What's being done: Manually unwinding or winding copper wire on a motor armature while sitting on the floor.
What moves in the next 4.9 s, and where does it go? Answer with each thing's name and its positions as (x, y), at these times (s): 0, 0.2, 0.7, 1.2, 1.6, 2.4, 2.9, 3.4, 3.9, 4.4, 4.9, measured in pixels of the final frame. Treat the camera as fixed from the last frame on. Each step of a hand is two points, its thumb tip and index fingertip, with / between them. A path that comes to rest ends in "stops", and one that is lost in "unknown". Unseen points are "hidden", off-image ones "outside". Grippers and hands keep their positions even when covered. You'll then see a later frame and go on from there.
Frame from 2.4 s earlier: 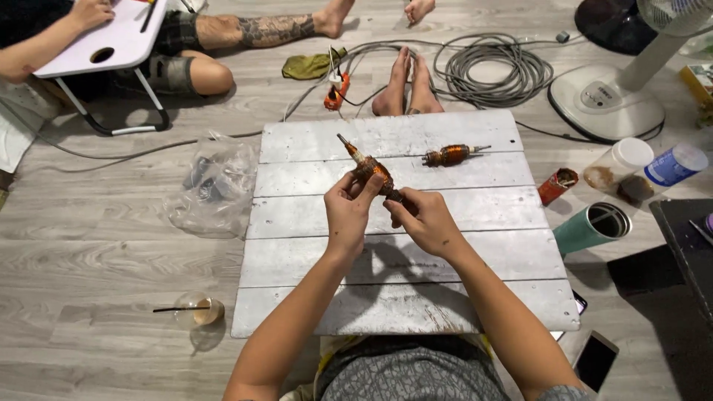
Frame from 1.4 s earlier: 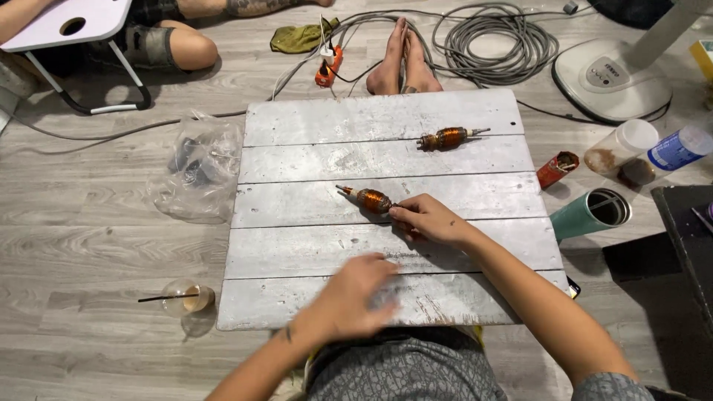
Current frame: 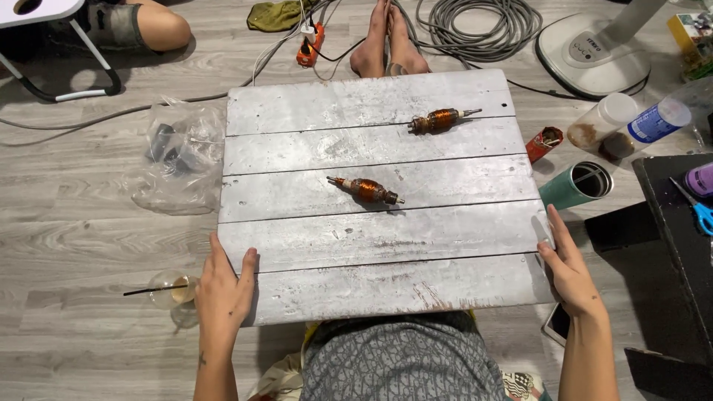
copper-wound motor armature: (440, 120) (440, 120) (440, 120) (440, 120) (444, 126) (450, 122) (457, 97) (457, 94) (472, 98) (454, 82) (454, 82)
thin copper wire strand: hidden hidden hidden hidden hidden (418, 106) (417, 76) hidden hidden hidden (364, 128)
left hand: (254, 251)/(210, 237) (254, 248)/(210, 235) (250, 241)/(208, 228) (281, 166)/(256, 150) (407, 119)/(422, 101) (415, 102)/(413, 99) (407, 76)/(406, 77) (318, 47)/(319, 56) (247, 91)/(232, 78) (264, 136)/(263, 133) (337, 139)/(344, 91)
right hand: (540, 249)/(545, 211) (541, 250)/(545, 209) (546, 247)/(552, 206) (519, 205)/(531, 168) (460, 136)/(446, 105) (455, 138)/(452, 113) (458, 120)/(458, 96) (460, 121)/(456, 99) (482, 126)/(473, 99) (393, 133)/(382, 98) (366, 131)/(359, 116)

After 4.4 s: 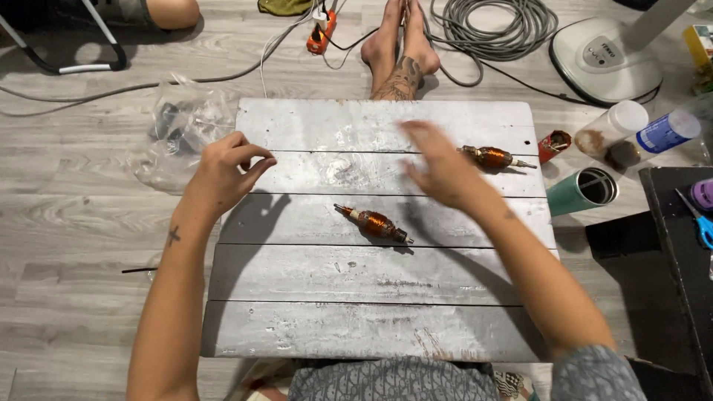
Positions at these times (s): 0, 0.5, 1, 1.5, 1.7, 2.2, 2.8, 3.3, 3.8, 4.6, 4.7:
thin copper wire strand: hidden (377, 161) (383, 170) (364, 148) (356, 134) hidden hidden hidden hidden (397, 169) (398, 168)
left hand: (270, 161)/(270, 158) (348, 174)/(358, 122) (360, 175)/(374, 166) (310, 148)/(311, 146) (271, 136)/(270, 135) (45, 109)/(37, 108) (50, 159)/(44, 159) (221, 176)/(215, 142) (362, 141)/(350, 136) (386, 181)/(395, 168) (381, 181)/(391, 171)
right hand: (407, 165)/(398, 127) (379, 164)/(373, 149) (395, 168)/(398, 160) (419, 148)/(418, 146) (436, 133)/(438, 134) (478, 120)/(481, 129) (480, 123)/(487, 130) (460, 139)/(472, 142) (461, 155)/(467, 156) (410, 160)/(402, 162) (413, 159)/(405, 158)

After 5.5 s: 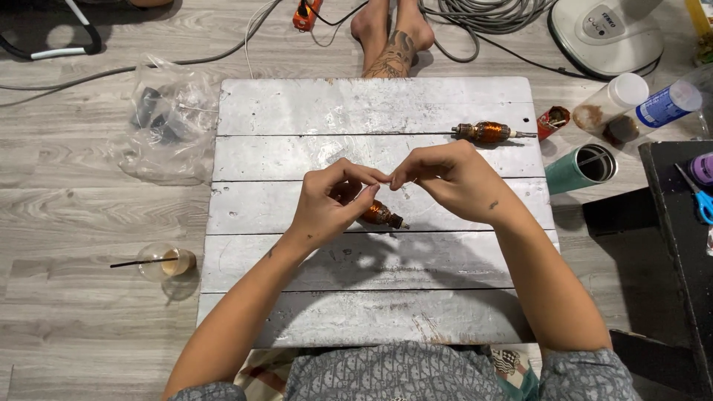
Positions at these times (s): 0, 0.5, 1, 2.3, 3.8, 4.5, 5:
thin copper wire strand: (387, 184) (388, 179) (388, 171) (377, 171) (373, 171) (342, 146) (337, 133)
left hand: (376, 184)/(375, 185) (374, 184)/(374, 182) (374, 179)/(373, 177) (366, 168)/(364, 166) (364, 166)/(366, 166) (272, 139)/(271, 142) (255, 121)/(256, 124)
right hand: (410, 175)/(396, 182) (404, 175)/(398, 177) (402, 162)/(394, 160) (391, 174)/(382, 158) (385, 174)/(383, 168) (409, 155)/(458, 174) (419, 139)/(458, 176)

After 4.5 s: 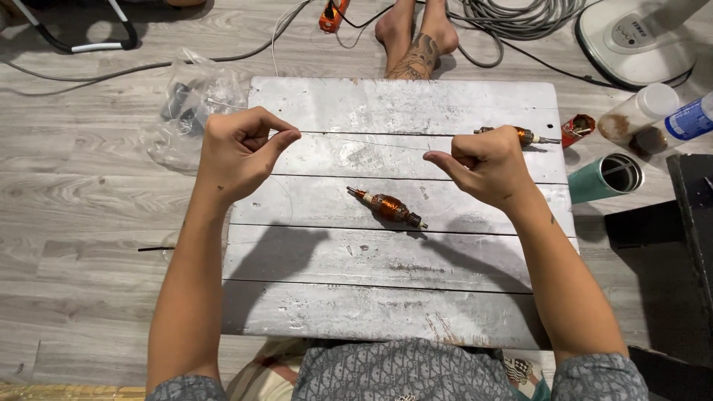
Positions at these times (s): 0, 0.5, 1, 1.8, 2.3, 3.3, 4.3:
thin copper wire strand: (363, 140) (359, 129) (376, 154) (403, 193) (402, 198) (414, 196) (424, 207)
left hand: (296, 132)/(295, 135) (280, 115)/(281, 118) (391, 171)/(389, 172) (372, 193)/(383, 190) (384, 193)/(391, 191) (395, 208)/(404, 207) (403, 206)/(407, 206)
right hand: (428, 152)/(477, 172) (439, 137)/(476, 174) (391, 182)/(387, 125) (424, 191)/(421, 192) (418, 195)/(416, 198) (423, 189)/(420, 189) (455, 214)/(443, 201)

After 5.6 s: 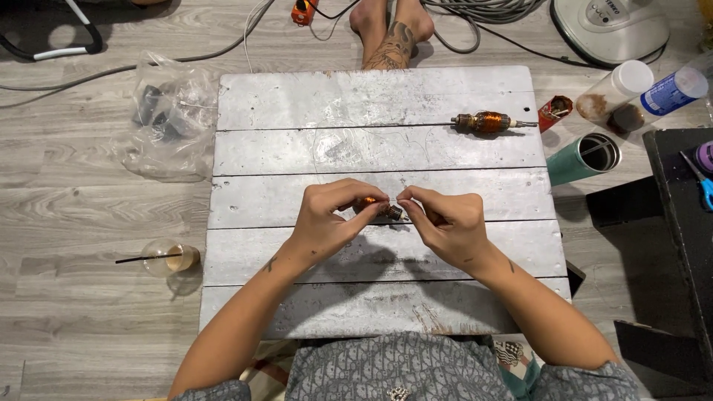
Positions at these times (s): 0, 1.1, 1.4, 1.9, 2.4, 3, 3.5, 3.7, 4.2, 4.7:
right hand: (405, 197)/(399, 198) (398, 197)/(400, 200) (400, 195)/(400, 198) (399, 196)/(397, 203) (388, 205)/(385, 195) (396, 209)/(396, 210) (392, 211)/(408, 218) (390, 209)/(403, 215) (388, 224)/(406, 226) (420, 184)/(427, 202)

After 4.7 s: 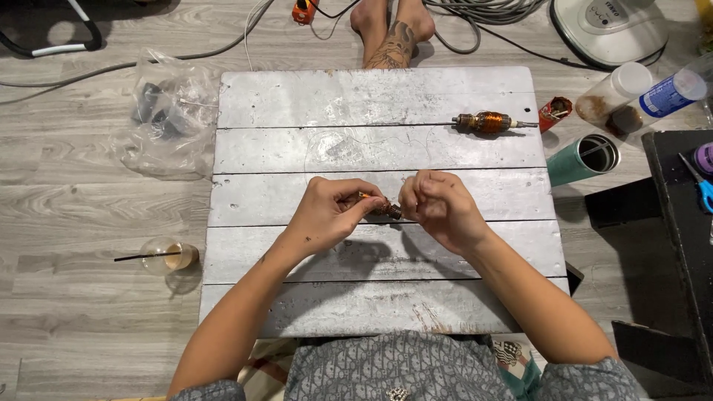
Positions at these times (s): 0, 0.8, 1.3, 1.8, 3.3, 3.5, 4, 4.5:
thin copper wire strand: (393, 200) (389, 193) (386, 191) (370, 181) (382, 190) (385, 194) (390, 199) (388, 205)
left hand: (377, 200)/(382, 202) (373, 199)/(384, 196) (369, 197)/(378, 194) (354, 185)/(363, 182) (366, 198)/(374, 188) (373, 192)/(381, 193) (372, 197)/(381, 198) (380, 206)/(390, 204)
right hand: (422, 182)/(429, 200) (488, 139)/(499, 115) (405, 193)/(398, 190) (511, 127)/(503, 132) (467, 187)/(471, 168) (395, 214)/(391, 192) (404, 198)/(401, 199) (394, 198)/(392, 205)

